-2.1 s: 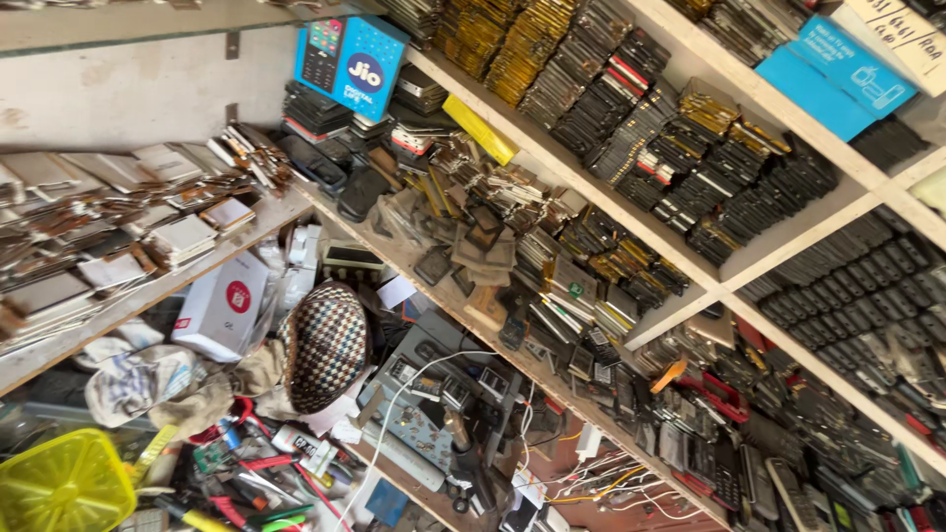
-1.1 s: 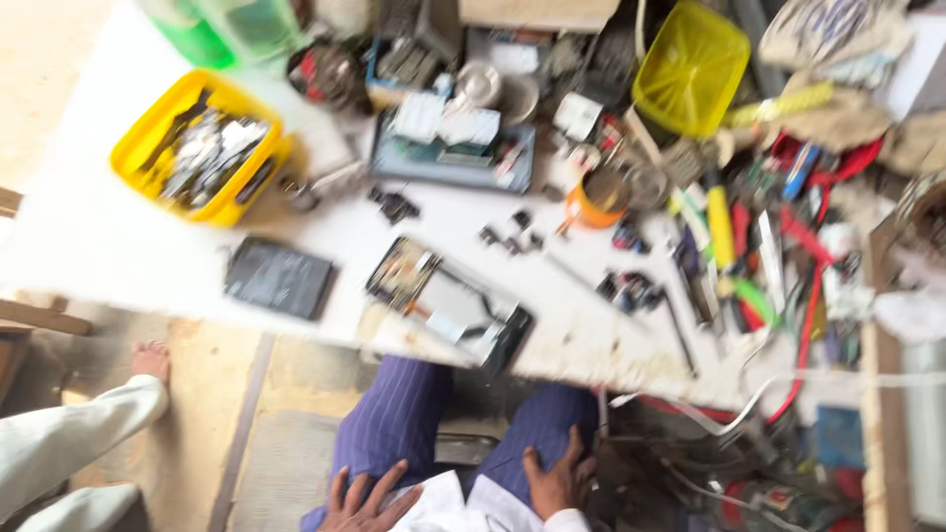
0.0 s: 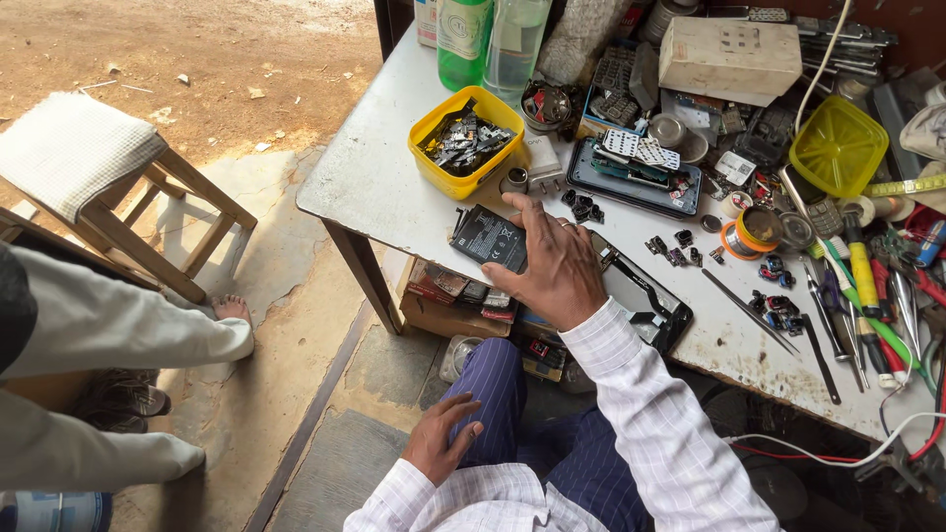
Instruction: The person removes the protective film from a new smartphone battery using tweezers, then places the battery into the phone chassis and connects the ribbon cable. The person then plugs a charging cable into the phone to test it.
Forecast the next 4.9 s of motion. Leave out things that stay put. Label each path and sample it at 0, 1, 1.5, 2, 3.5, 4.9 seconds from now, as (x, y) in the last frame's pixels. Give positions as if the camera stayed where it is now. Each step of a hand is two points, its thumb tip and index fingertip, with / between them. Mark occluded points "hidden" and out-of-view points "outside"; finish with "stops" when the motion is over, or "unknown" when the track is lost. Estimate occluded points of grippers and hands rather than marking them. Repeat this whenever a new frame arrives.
black Mi phone battery: (492, 239) (552, 406) (547, 407) (546, 402) (524, 431) (566, 450)
metal tweezers: (748, 309) (748, 309) (748, 309) (748, 309) (748, 309) (691, 452)
left hand: (489, 419)/(487, 394) (532, 397)/(547, 376) (538, 378)/(556, 363) (531, 372)/(535, 364) (560, 384)/(567, 377) (556, 393)/(589, 387)
right hand: (476, 266)/(503, 178) (536, 452)/(591, 412) (521, 439)/(581, 390) (517, 427)/(571, 382) (742, 388)/(758, 374) (658, 457)/(663, 438)

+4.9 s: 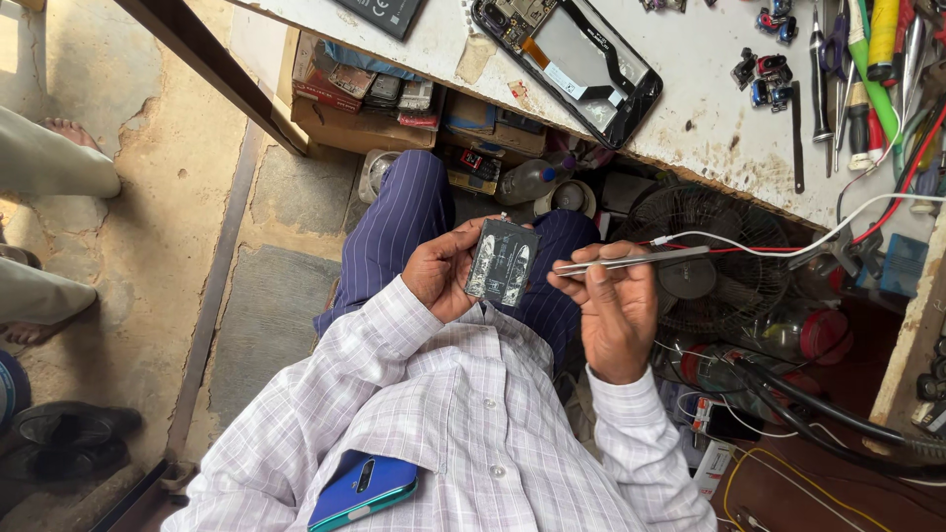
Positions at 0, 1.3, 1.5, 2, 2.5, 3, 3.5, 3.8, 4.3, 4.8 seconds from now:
black Mi phone battery: (501, 262) (477, 234) (483, 238) (475, 230) (473, 228) (479, 227) (480, 226) stops
metal tweezers: (631, 260) (546, 303) (544, 303) (493, 280) (491, 285) (499, 287) (487, 296) (496, 292) (500, 292) (504, 298)
left hand: (485, 208)/(523, 197) (419, 170)/(489, 146) (427, 173)/(507, 147) (446, 179)/(510, 150) (444, 180)/(504, 147) (444, 183)/(495, 147) (436, 186)/(483, 147) (437, 187)/(485, 146) (443, 188)/(491, 146) (446, 190)/(496, 148)
right hand: (593, 265)/(600, 246) (504, 281)/(527, 268) (501, 281)/(526, 271) (455, 249)/(473, 245) (450, 249)/(470, 246) (457, 253)/(476, 249) (449, 260)/(460, 259) (455, 256)/(470, 259) (463, 258)/(480, 258) (460, 263)/(477, 262)

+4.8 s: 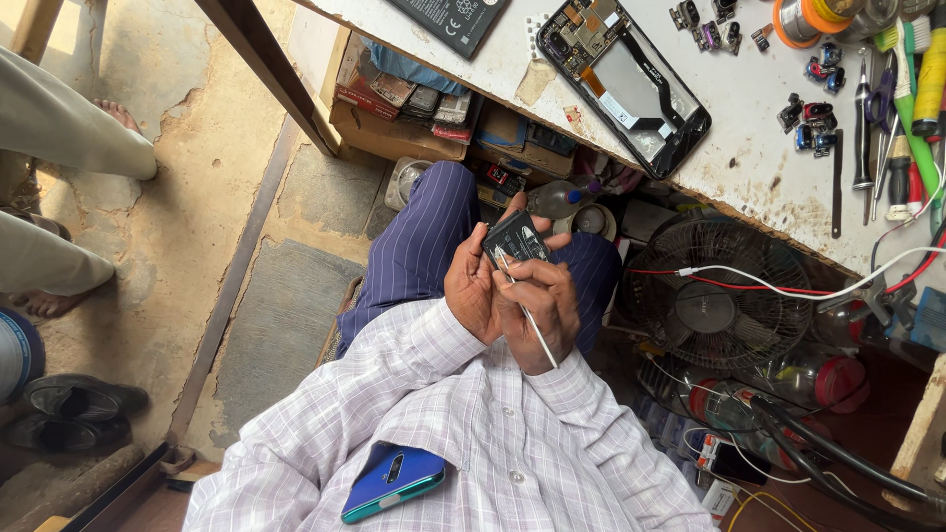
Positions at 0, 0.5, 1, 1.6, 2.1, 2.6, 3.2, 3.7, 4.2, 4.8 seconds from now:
black Mi phone battery: (516, 244) (516, 244) (516, 240) (525, 237) (525, 270) (520, 274) (534, 259) (528, 259) (516, 249) (528, 251)
metal tweezers: (529, 313) (513, 317) (520, 312) (557, 301) (769, 187) (771, 154) stops
left hand: (481, 202)/(532, 167) (471, 205)/(510, 172) (471, 207)/(527, 188) (479, 208)/(521, 165) (536, 266)/(537, 225) (523, 270)/(527, 248) (535, 264)/(540, 266) (535, 263)/(541, 266) (528, 279)/(526, 272) (518, 281)/(515, 278)
right hand: (487, 275)/(505, 276) (478, 282)/(486, 282) (485, 279)/(489, 270) (518, 273)/(529, 264) (733, 232)/(751, 205) (589, 286)/(625, 238) (539, 279)/(554, 277) (529, 282)/(542, 277) (547, 278)/(544, 266) (571, 247)/(562, 249)

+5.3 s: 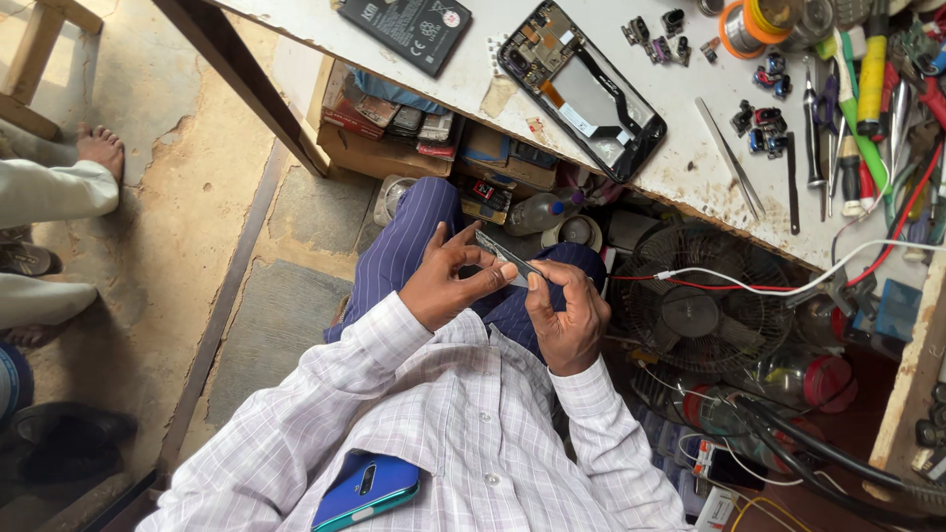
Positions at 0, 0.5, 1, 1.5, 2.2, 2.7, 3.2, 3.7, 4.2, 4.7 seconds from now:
black Mi phone battery: (510, 259) (515, 268) (523, 264) (513, 262) (518, 281) (526, 265) (522, 278) (522, 274) (517, 257) (509, 278)
translucent protective film: (506, 265) (503, 268) (510, 262) (505, 264) (509, 282) (512, 282) (495, 289) (493, 272) (481, 250) (466, 264)
left hand: (517, 270)/(511, 270) (512, 279)/(496, 286) (517, 278)/(503, 273) (508, 276)/(497, 270) (512, 295)/(508, 291) (504, 283)/(496, 285) (484, 287)/(477, 290) (513, 285)/(496, 264) (504, 265)/(471, 203) (462, 286)/(458, 227)
right hand: (532, 277)/(542, 265) (524, 276)/(530, 267) (534, 268)/(543, 264) (528, 287)/(535, 272) (531, 287)/(541, 284) (542, 261)/(543, 257) (531, 263)/(531, 258) (524, 281)/(543, 274) (505, 270)/(522, 254) (513, 289)/(519, 267)

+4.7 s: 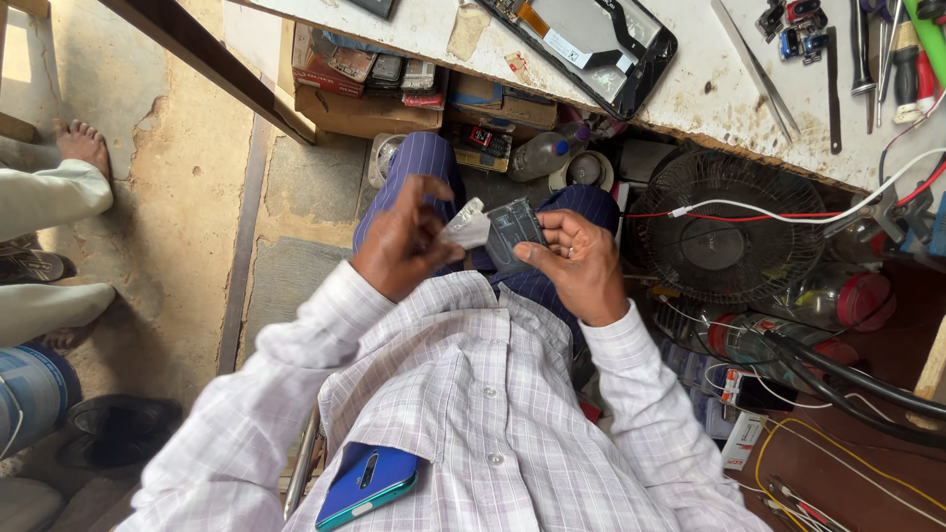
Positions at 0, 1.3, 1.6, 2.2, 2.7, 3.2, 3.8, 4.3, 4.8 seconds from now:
black Mi phone battery: (514, 233) (539, 265) (536, 272) (545, 288) (548, 294) (543, 275) (516, 256) (483, 253) (506, 261)
translucent protective film: (466, 226) (481, 257) (510, 303) (503, 260) (435, 181) (382, 181) (222, 198) (230, 226) (230, 226)
left hand: (464, 249)/(451, 187) (472, 263)/(473, 180) (500, 305)/(517, 275) (513, 258)/(515, 259) (447, 176)/(448, 179) (391, 172)/(405, 162) (219, 161)/(204, 149) (487, 225)/(483, 201) (461, 217)/(514, 214)
right hand: (519, 245)/(524, 220) (556, 253)/(540, 263) (541, 269)/(534, 273) (541, 287)/(546, 295) (542, 293)/(547, 298) (559, 261)/(555, 264) (520, 255)/(526, 227) (523, 230)/(492, 225) (516, 250)/(524, 240)

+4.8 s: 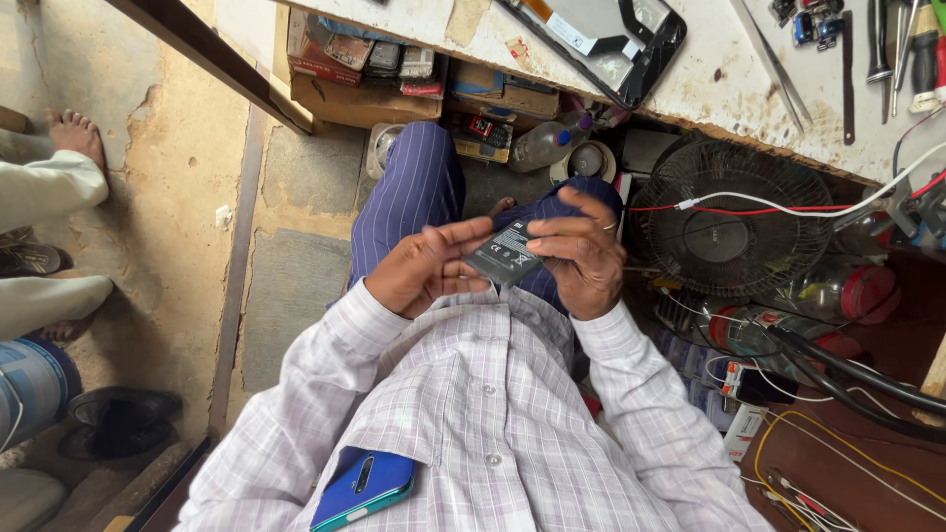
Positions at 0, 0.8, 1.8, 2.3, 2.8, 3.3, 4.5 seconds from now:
black Mi phone battery: (507, 254) (510, 227) (506, 223) (506, 219) (521, 219) (522, 231) (519, 227)
left hand: (460, 210)/(514, 207) (512, 237)/(507, 207) (513, 205)/(506, 217) (517, 205)/(517, 187) (528, 225)/(526, 196) (530, 237)/(527, 207) (530, 233)/(525, 215)
right hand: (517, 243)/(524, 234) (499, 223)/(510, 230) (502, 230)/(516, 234) (516, 234)/(515, 207) (530, 220)/(540, 201) (522, 231)/(535, 223) (518, 223)/(529, 220)

